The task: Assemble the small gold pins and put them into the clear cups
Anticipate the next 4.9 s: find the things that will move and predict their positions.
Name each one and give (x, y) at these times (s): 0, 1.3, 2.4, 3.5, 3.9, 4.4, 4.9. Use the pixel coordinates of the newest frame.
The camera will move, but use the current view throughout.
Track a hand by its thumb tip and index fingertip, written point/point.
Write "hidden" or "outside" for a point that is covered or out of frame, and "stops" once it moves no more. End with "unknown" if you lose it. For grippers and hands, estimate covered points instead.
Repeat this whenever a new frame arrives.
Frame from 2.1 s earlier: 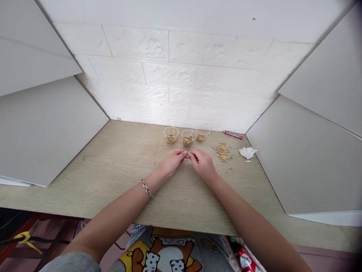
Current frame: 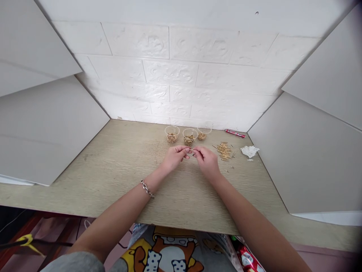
left hand: (192, 150)/(193, 150) (192, 152)/(193, 156) (187, 150)/(187, 157) (188, 150)/(187, 159) (189, 150)/(189, 158) (189, 148)/(188, 157) (186, 147)/(188, 153)

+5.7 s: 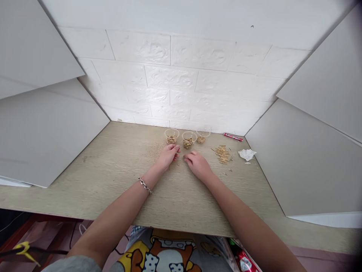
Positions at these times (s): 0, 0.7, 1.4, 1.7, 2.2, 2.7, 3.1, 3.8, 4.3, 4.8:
small gold pin: (179, 148) (179, 147) (186, 150) (189, 152) stops
left hand: (180, 147)/(179, 150) (179, 146)/(179, 149) (188, 151)/(188, 153) (190, 153)/(191, 156) (189, 152)/(188, 157) (191, 153)/(190, 156) (187, 154)/(190, 156) (183, 155)/(188, 155) (186, 156)/(187, 156) (187, 155)/(187, 157)
right hand: (186, 159)/(183, 159) (172, 172)/(172, 172) (197, 152)/(193, 152) (192, 154)/(189, 153) (191, 154)/(188, 153) (194, 153)/(191, 152) (193, 154)/(189, 154) stops

